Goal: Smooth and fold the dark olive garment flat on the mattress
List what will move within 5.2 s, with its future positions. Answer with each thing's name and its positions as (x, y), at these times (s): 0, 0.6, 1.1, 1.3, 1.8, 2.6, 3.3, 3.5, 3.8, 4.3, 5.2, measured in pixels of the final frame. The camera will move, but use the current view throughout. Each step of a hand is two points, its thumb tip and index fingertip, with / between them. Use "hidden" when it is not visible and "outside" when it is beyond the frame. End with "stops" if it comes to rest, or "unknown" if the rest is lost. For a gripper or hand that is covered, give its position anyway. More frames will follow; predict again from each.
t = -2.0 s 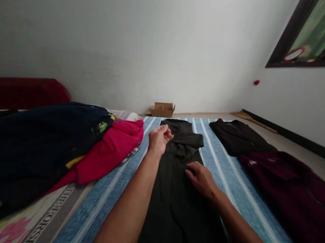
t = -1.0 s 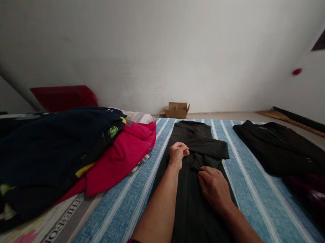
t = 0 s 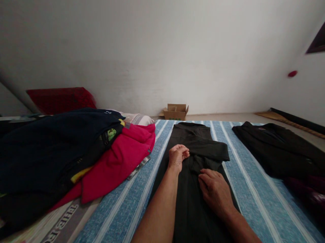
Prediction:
left hand: (188, 149)/(186, 148) (182, 145)/(182, 146) (181, 143)/(178, 149) (180, 142)/(177, 150) (183, 144)/(179, 149) (187, 144)/(183, 147) (184, 142)/(183, 147) (183, 142)/(183, 146) (182, 141)/(182, 147) (180, 140)/(181, 149) (186, 146)/(183, 147)

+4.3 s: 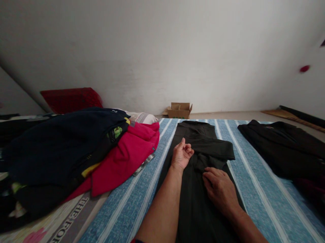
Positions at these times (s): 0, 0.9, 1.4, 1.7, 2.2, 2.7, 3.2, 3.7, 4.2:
left hand: (184, 138)/(185, 146) (190, 143)/(187, 144) (188, 141)/(186, 145) (187, 140)/(186, 144) (187, 139)/(186, 145) (189, 140)/(187, 144) (192, 143)/(189, 145) (190, 141)/(189, 144) (211, 155)/(206, 159)
right hand: (206, 177)/(202, 179) (206, 177)/(202, 179) (206, 177)/(202, 178) (206, 177)/(202, 179) (206, 176)/(202, 179) (206, 176)/(202, 179) (206, 176)/(202, 179) (206, 177)/(202, 179) (209, 171)/(205, 171)

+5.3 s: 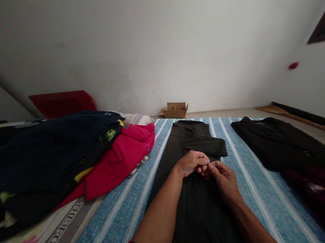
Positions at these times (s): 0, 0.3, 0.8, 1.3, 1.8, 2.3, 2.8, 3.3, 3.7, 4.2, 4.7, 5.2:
left hand: (211, 163)/(209, 165) (210, 162)/(208, 164) (210, 162)/(208, 165) (210, 163)/(209, 166) (210, 163)/(208, 166) (209, 162)/(208, 165) (209, 161)/(206, 164) (194, 146)/(192, 152) (192, 144)/(189, 151) (209, 163)/(204, 162) (209, 160)/(208, 164) (209, 160)/(207, 166)

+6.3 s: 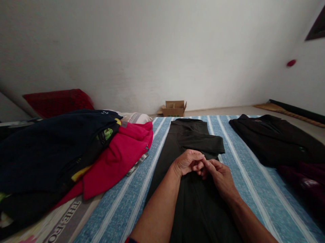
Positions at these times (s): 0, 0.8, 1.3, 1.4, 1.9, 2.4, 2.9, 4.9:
dark olive garment: (189, 176) (189, 176) (189, 176) (189, 176) (189, 176) (189, 170) (193, 167) (194, 168)
left hand: (205, 157)/(205, 163) (203, 154)/(205, 162) (198, 148)/(199, 153) (194, 143)/(195, 146) (197, 143)/(196, 145) (205, 162)/(206, 158) (205, 145)/(205, 146) (190, 151)/(191, 148)
right hand: (205, 161)/(200, 169) (204, 163)/(201, 169) (204, 161)/(203, 166) (207, 159)/(206, 163) (212, 159)/(210, 158) (213, 159)/(211, 159) (212, 155)/(210, 159) (259, 158)/(256, 148)

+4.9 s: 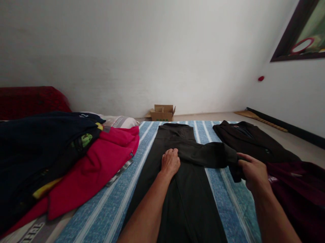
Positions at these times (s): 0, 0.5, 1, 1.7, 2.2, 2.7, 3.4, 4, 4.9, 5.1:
right hand: (236, 162)/(234, 153) (252, 161)/(241, 154) (227, 176)/(216, 169) (218, 184)/(221, 192) (240, 161)/(243, 159) (252, 172)/(248, 170) (212, 152)/(221, 160) (206, 161)/(214, 165) (214, 149)/(212, 147) (198, 140)/(200, 142)

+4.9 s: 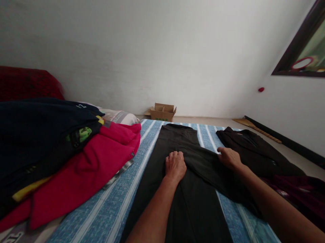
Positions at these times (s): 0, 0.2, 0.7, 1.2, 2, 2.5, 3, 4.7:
right hand: (219, 155)/(217, 153) (204, 145)/(204, 147) (196, 145)/(195, 144) (196, 141)/(194, 141) (185, 146)/(184, 145) (181, 148)/(180, 150) (186, 144)/(183, 145) (229, 234)/(227, 240)

